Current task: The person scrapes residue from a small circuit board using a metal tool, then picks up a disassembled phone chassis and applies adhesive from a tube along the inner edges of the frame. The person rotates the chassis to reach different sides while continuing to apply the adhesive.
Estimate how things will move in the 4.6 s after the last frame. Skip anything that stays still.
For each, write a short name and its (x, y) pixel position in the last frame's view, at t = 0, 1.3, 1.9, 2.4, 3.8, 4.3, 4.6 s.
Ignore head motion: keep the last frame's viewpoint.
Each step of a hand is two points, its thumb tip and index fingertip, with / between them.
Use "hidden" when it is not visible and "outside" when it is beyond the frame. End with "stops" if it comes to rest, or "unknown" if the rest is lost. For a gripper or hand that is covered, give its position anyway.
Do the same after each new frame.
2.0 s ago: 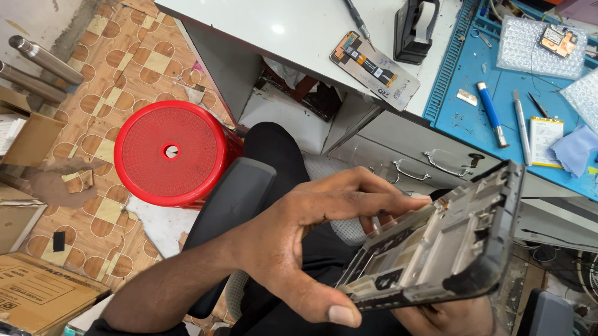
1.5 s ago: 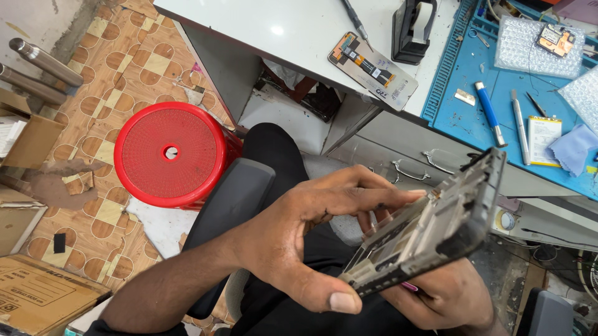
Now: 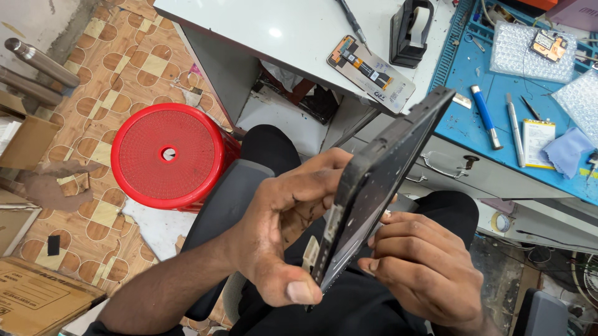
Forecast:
black phone chassis: (376, 191) (400, 211) (431, 245) (370, 218) (258, 165) (274, 160) (288, 145)
white adhesive tube: hidden hidden hidden hidden (492, 113) (486, 124) (459, 163)
left hand: (305, 289)/(370, 190) (317, 318)/(385, 183) (329, 326)/(378, 206) outside/(368, 191) (252, 255)/(266, 184) (260, 252)/(278, 163) (272, 229)/(314, 120)
right hand: (352, 262)/(375, 258) (364, 264)/(383, 257) (360, 273)/(371, 259) (362, 264)/(374, 255) (493, 88)/(488, 83) (487, 113)/(486, 104) (492, 158)/(483, 135)

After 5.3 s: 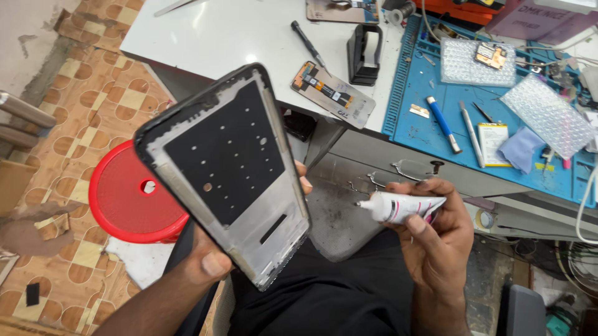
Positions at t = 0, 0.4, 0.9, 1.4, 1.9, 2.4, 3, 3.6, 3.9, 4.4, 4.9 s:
black phone chassis: (234, 173) (222, 173) (224, 173) (234, 172) (243, 173) (246, 175) (264, 212) (276, 214) stops
white adhesive tube: (404, 207) (443, 133) (436, 123) (437, 112) (446, 125) (440, 181) (385, 276) (383, 274) (384, 273) stops
left hand: (222, 260)/(270, 151) (226, 257)/(260, 140) (229, 253)/(262, 138) (225, 254)/(264, 141) (233, 246)/(270, 145) (230, 252)/(277, 152) (250, 299)/(299, 202) (254, 301)/(305, 201) (257, 301)/(299, 188) (256, 302)/(300, 195) (258, 301)/(301, 199)
right hand: (416, 212)/(427, 181) (436, 133)/(462, 109) (420, 126)/(433, 113) (422, 117)/(438, 89) (432, 125)/(458, 108) (440, 179)/(450, 167) (374, 278)/(389, 255) (374, 279)/(390, 264) (381, 271)/(392, 249) (386, 275)/(396, 256) (398, 279)/(397, 256)

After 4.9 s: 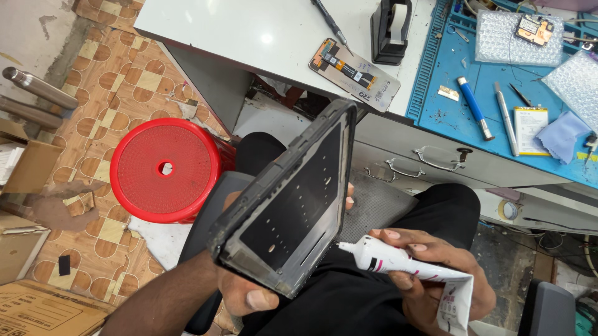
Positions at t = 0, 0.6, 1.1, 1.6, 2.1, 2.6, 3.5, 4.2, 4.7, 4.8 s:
black phone chassis: (292, 203) (295, 202) (291, 200) (288, 195) (326, 157) (333, 161) (336, 163) stops
white adhesive tube: (411, 265) (411, 264) (415, 260) (418, 253) (426, 234) (396, 254) (398, 254) stops
left hand: (274, 296)/(319, 186) (273, 297)/(322, 187) (266, 300)/(329, 197) (267, 291)/(320, 177) (287, 182)/(339, 161) (297, 181)/(342, 171) (305, 180)/(345, 167) (304, 180)/(346, 167) (308, 182)/(348, 170) (308, 185)/(350, 170)
right hand: (424, 275)/(422, 250) (407, 264)/(419, 244) (408, 258)/(423, 242) (412, 253)/(425, 236) (420, 235)/(424, 212) (391, 254)/(403, 232) (393, 253)/(408, 233) stops

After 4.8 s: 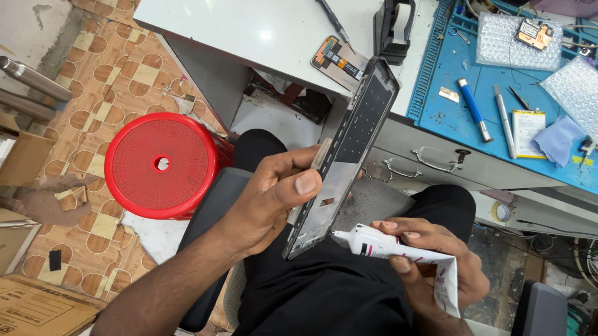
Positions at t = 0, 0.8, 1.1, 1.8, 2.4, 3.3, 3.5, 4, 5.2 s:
black phone chassis: (342, 162) (344, 165) (346, 166) (347, 168) (348, 169) (348, 170) (349, 170) (348, 173) (350, 176)
white adhesive tube: (400, 250) (397, 251) (404, 247) (405, 245) (407, 241) (410, 239) (410, 239) (413, 237) (418, 233)
left hand: (310, 181)/(351, 168) (317, 179)/(352, 170) (319, 180)/(352, 171) (319, 183)/(353, 176) (320, 183)/(355, 170) (319, 185)/(354, 171) (318, 187)/(353, 170) (319, 190)/(357, 174) (321, 192)/(356, 176)
right hand: (394, 251)/(408, 231) (393, 248)/(407, 230) (398, 245)/(412, 226) (400, 242)/(417, 225) (402, 241)/(419, 223) (404, 237)/(421, 219) (405, 238)/(422, 220) (407, 235)/(425, 217) (414, 233)/(431, 215)

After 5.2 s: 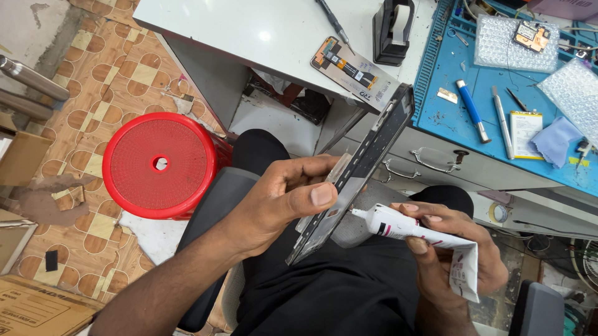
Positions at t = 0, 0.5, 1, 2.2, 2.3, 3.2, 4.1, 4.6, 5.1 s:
white adhesive tube: (419, 232) (423, 229) (426, 228) (430, 226) (426, 226) (423, 233) (431, 226) (433, 225) (437, 221)
right hand: (414, 233)/(432, 215) (417, 230)/(434, 217) (422, 226)/(439, 215) (423, 226)/(444, 210) (421, 228)/(440, 212) (417, 233)/(436, 213) (424, 227)/(444, 207) (426, 226)/(448, 206) (429, 222)/(452, 203)

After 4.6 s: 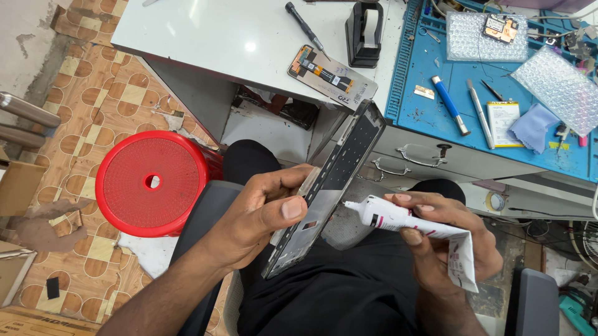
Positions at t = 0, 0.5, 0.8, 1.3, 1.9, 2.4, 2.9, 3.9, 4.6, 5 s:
white adhesive tube: (413, 223) (417, 219) (420, 218) (421, 218) (427, 212) (430, 207) (437, 203) (451, 196) (459, 194) (465, 188)
right hand: (407, 225)/(426, 203) (409, 220)/(430, 201) (411, 219)/(428, 202) (413, 219)/(433, 200) (419, 213)/(438, 199) (424, 210)/(442, 194) (429, 206)/(450, 191) (443, 198)/(464, 182) (452, 195)/(475, 180) (456, 189)/(481, 175)

